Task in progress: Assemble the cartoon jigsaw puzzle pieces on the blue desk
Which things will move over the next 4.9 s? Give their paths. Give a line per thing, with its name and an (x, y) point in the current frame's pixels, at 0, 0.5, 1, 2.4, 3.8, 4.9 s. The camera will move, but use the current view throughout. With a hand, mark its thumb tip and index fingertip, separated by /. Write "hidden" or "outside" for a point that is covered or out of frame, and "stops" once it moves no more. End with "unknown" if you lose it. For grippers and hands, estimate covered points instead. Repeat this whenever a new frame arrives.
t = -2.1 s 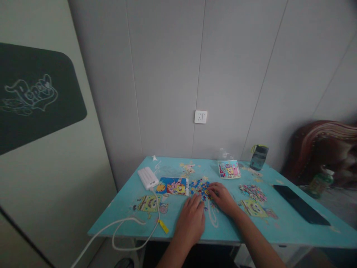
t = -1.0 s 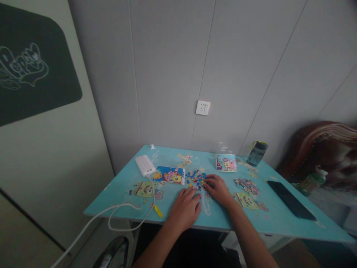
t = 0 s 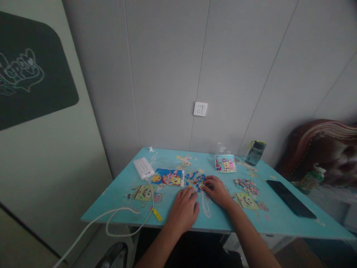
blue cartoon picture card: (168, 177) (168, 177) (169, 177) (178, 163) stops
bunch of blue and yellow puzzle pieces: (195, 180) (195, 180) (195, 182) (198, 179) (195, 178) (195, 190)
left hand: (197, 203)/(200, 193) (197, 203)/(199, 192) (192, 197)/(186, 186) (198, 187)/(197, 180) (187, 190)/(186, 180) (184, 194)/(186, 184)
right hand: (204, 186)/(203, 185) (203, 187)/(202, 185) (204, 186)/(202, 185) (202, 188)/(199, 186) (199, 194)/(195, 193) (190, 174)/(190, 176)

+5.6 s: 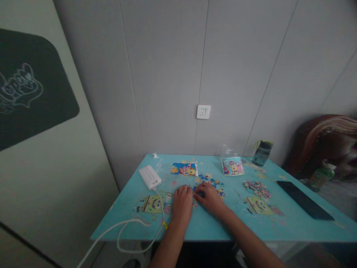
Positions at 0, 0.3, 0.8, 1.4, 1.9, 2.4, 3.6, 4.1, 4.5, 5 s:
left hand: (190, 196)/(193, 191) (188, 195)/(193, 190) (184, 193)/(188, 187) (190, 196)/(193, 194) (199, 201)/(200, 191) (202, 203)/(203, 196) (204, 205)/(207, 197) (203, 203)/(202, 194) (201, 201)/(199, 194) (200, 201)/(200, 194)
right hand: (197, 195)/(195, 194) (200, 194)/(199, 195) (194, 214)/(190, 209) (200, 205)/(199, 191) (214, 195)/(212, 184) (209, 198)/(208, 188) (212, 198)/(209, 194) (205, 197)/(200, 193) (203, 198)/(198, 189) (204, 197)/(202, 188)

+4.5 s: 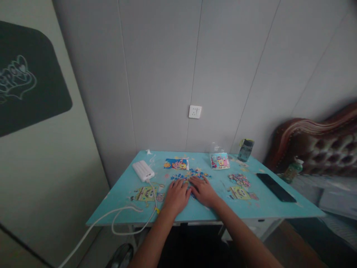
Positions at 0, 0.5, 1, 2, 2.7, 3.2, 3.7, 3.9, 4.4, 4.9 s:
left hand: (192, 190)/(190, 184) (191, 190)/(191, 184) (190, 192)/(192, 185) (185, 191)/(187, 181) (186, 194)/(188, 182) stops
right hand: (193, 187)/(190, 180) (195, 187)/(193, 180) (199, 185)/(195, 181) (193, 191)/(188, 182) (194, 192)/(189, 182) (195, 197)/(189, 189) (198, 192)/(193, 190) (198, 192)/(193, 189) (198, 193)/(193, 185) (198, 191)/(194, 176)

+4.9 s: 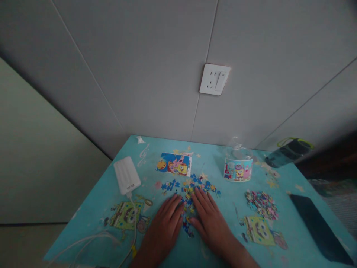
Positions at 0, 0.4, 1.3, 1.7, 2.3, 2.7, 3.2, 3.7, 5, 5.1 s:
bunch of blue and yellow puzzle pieces: (188, 192) (190, 194) (189, 194) (191, 193) (194, 195) (195, 195) (188, 195) (189, 193) (192, 198) (193, 199)
left hand: (180, 218)/(186, 203) (181, 218)/(186, 202) (177, 218)/(187, 202) (177, 215)/(188, 201) (188, 213)/(188, 194) (188, 208)/(188, 195) (170, 211)/(175, 198) (181, 213)/(186, 199) (189, 172)/(188, 163) (190, 183)/(188, 170)
right hand: (195, 218)/(192, 196) (204, 195)/(204, 178) (202, 207)/(196, 204) (213, 205)/(206, 200) (219, 213)/(212, 204) (207, 212)/(203, 203) (197, 214)/(193, 201) (196, 215)/(189, 196) (201, 193)/(195, 180) (201, 195)/(197, 178)

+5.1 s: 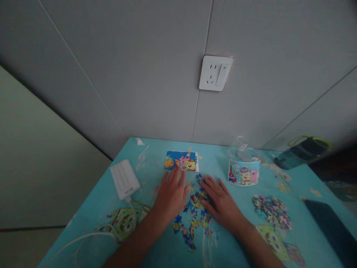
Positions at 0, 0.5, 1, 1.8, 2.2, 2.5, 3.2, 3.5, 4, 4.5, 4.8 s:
bunch of blue and yellow puzzle pieces: (194, 205) (190, 195) (191, 194) (189, 193) (190, 188) (189, 185) (190, 185) (190, 185) (191, 184) (186, 180) (187, 182)
left hand: (190, 187)/(189, 173) (194, 220)/(193, 193) (186, 210)/(188, 187) (195, 260)/(194, 222) (204, 241)/(201, 207) (200, 238)/(197, 206) (160, 220)/(166, 206) (157, 228)/(170, 215) (176, 222)/(177, 204) (173, 204)/(176, 191) (176, 214)/(182, 200)
right hand: (203, 200)/(199, 182) (195, 197)/(194, 178) (202, 193)/(196, 178) (207, 239)/(202, 215) (203, 225)/(200, 202) (201, 218)/(197, 196) (191, 231)/(184, 222) (188, 241)/(182, 231) (199, 209)/(194, 206) (207, 194)/(201, 187) (205, 198)/(200, 193)

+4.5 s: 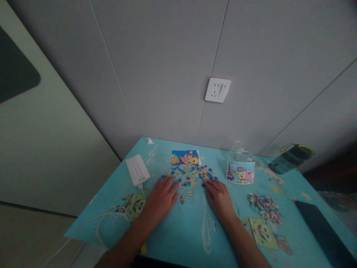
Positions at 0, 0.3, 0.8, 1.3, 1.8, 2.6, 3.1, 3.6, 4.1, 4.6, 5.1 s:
small multicolored puzzle piece: (182, 199) (182, 200) (179, 199) (177, 198) (174, 196) (177, 200) (183, 208) (213, 211) hidden hidden hidden
small yellow puzzle piece: (190, 193) (190, 193) (191, 193) (191, 199) (190, 196) (190, 195) (196, 206) (219, 211) hidden hidden hidden
left hand: (178, 194)/(181, 184) (181, 203)/(186, 191) (173, 209)/(181, 202) (171, 202)/(176, 195) (170, 209)/(175, 197) (173, 209)/(177, 198) (181, 213)/(185, 210) (209, 228)/(218, 218) (195, 228)/(203, 221) stops
right hand: (208, 188)/(202, 183) (206, 191)/(201, 188) (192, 202)/(191, 197) (192, 204)/(191, 203) (192, 201)/(189, 199) (192, 199)/(190, 193) (200, 208)/(197, 205) (220, 230)/(214, 216) (227, 219)/(220, 209) (220, 211)/(216, 200) (219, 214)/(215, 205)

